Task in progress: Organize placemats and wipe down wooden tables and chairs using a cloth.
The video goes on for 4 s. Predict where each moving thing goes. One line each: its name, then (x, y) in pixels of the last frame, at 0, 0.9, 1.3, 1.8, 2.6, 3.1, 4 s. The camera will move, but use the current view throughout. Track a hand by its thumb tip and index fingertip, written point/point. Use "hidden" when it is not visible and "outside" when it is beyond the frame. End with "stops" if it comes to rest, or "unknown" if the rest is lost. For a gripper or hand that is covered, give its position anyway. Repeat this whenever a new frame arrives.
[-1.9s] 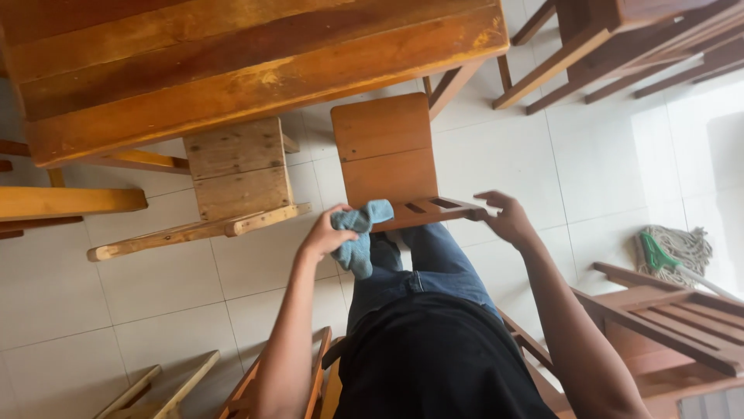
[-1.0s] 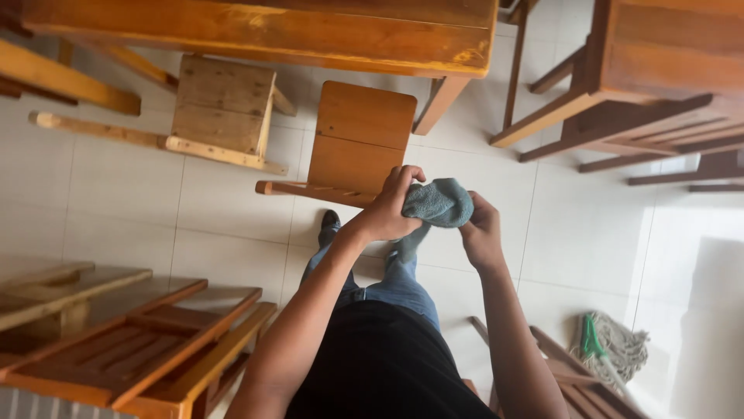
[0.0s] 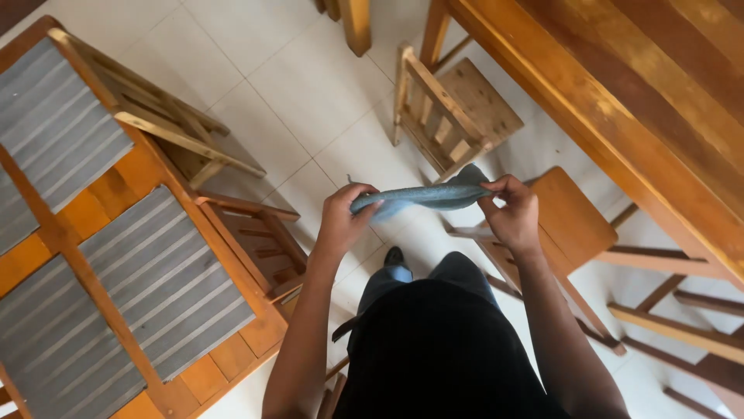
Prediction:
blue-gray microfiber cloth: (424, 196) outside outside outside outside outside outside
left hand: (383, 205)/(377, 193) outside outside outside outside outside outside
right hand: (482, 196)/(485, 189) outside outside outside outside outside outside

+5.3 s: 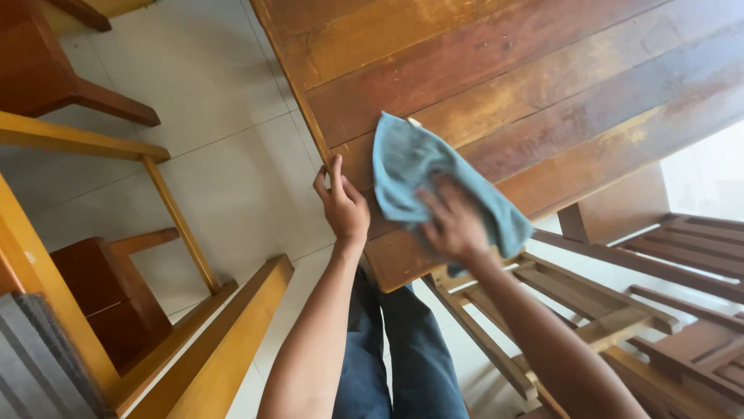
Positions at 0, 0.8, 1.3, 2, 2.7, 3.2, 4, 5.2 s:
blue-gray microfiber cloth: (442, 192) (534, 140) (443, 51) outside outside outside outside (450, 83)
left hand: (342, 179)/(338, 155) (345, 162)/(338, 142) (305, 33)/(298, 13) (293, 19)/outside (289, 12)/outside outside outside (408, 128)/(410, 119)
right hand: (425, 222)/(424, 188) (493, 129)/(508, 97) (427, 78)/(419, 39) (357, 28)/outside (311, 6)/outside outside outside (419, 133)/(423, 108)

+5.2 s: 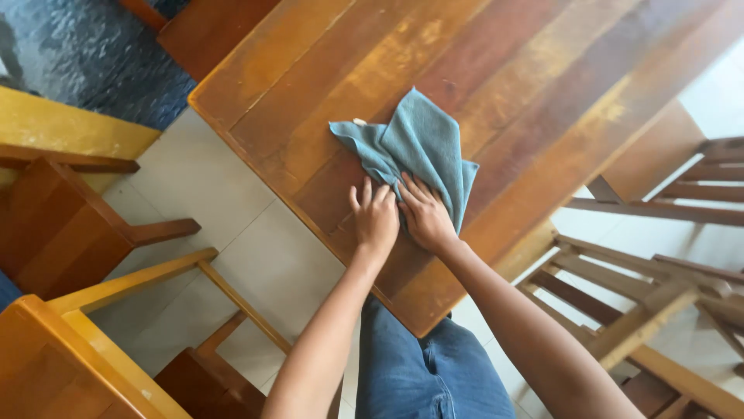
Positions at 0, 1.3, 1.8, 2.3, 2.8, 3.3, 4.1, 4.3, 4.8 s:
blue-gray microfiber cloth: (413, 154) outside outside outside outside outside outside outside outside
left hand: (393, 199)/(392, 189) outside outside outside outside outside outside outside outside
right hand: (402, 205)/(398, 182) outside outside outside outside outside outside outside outside

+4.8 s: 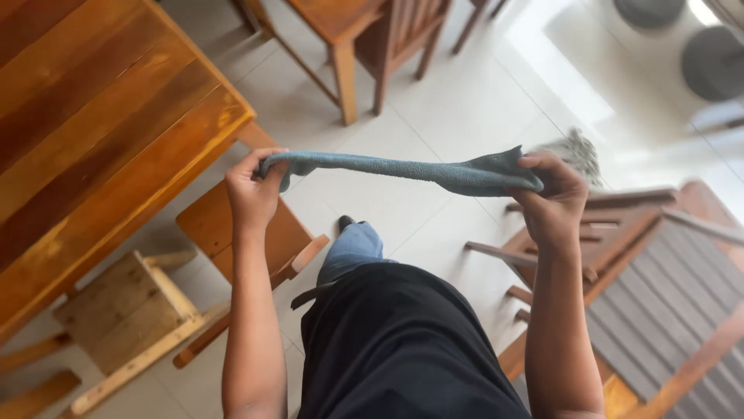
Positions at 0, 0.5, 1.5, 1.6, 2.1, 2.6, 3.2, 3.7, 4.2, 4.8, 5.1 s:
blue-gray microfiber cloth: (401, 170) (271, 93) (158, 24) (146, 28) (82, 83) (80, 134) (79, 144) (63, 42) (102, 65) (142, 101) (106, 17)
left hand: (289, 160)/(284, 153) (162, 119)/(161, 120) (121, 135)/(130, 131) (110, 138)/(117, 136) (51, 157)/(52, 158) (56, 171)/(38, 170) (61, 197)/(45, 192) (138, 167)/(111, 170) (127, 168)/(105, 170) (131, 160)/(109, 166) (131, 162)/(111, 168)
right hand: (511, 184)/(522, 165) (386, 70)/(383, 37) outside outside (85, 1)/outside (75, 163)/(43, 144) (89, 165)/(63, 170) (63, 77)/(39, 56) (114, 80)/(89, 86) (156, 136)/(137, 138) (121, 41)/(99, 33)

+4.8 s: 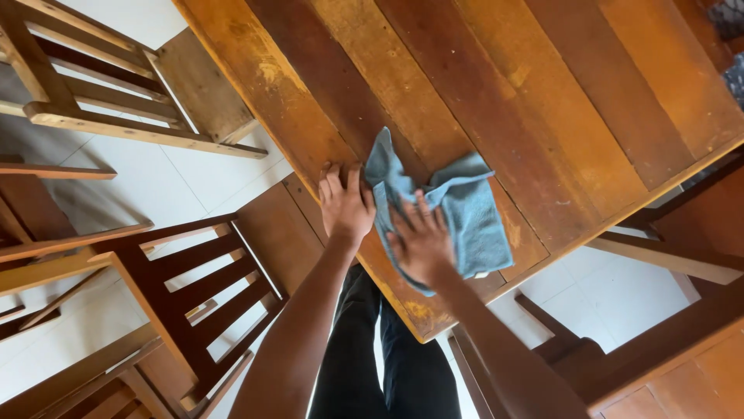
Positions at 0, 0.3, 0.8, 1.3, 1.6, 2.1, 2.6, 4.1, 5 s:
blue-gray microfiber cloth: (439, 219) (564, 190) (439, 198) (541, 142) (368, 106) (486, 36) outside (644, 43) outside
left hand: (365, 188)/(357, 162) (363, 185)/(356, 162) (362, 185)/(347, 154) (295, 97)/(285, 82) (275, 73)/(271, 58) (246, 30)/(237, 6) (246, 34)/(236, 0) outside (712, 175)/(716, 156)
right hand: (390, 231)/(393, 199) (529, 198)/(545, 170) (377, 216)/(382, 180) (493, 131)/(523, 103) (308, 122)/(311, 88) (450, 20)/outside outside (576, 35)/outside (683, 214)/(711, 176)

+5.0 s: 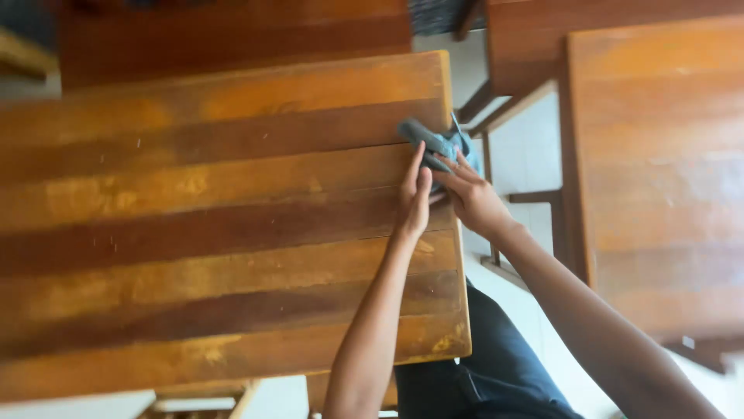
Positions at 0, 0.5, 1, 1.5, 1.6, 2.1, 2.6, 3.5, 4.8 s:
blue-gray microfiber cloth: (445, 149) outside outside outside outside outside outside outside outside
left hand: (430, 170)/(425, 145) (726, 366)/(732, 326) outside outside outside outside outside outside outside
right hand: (449, 190)/(430, 170) outside outside outside outside outside outside outside outside

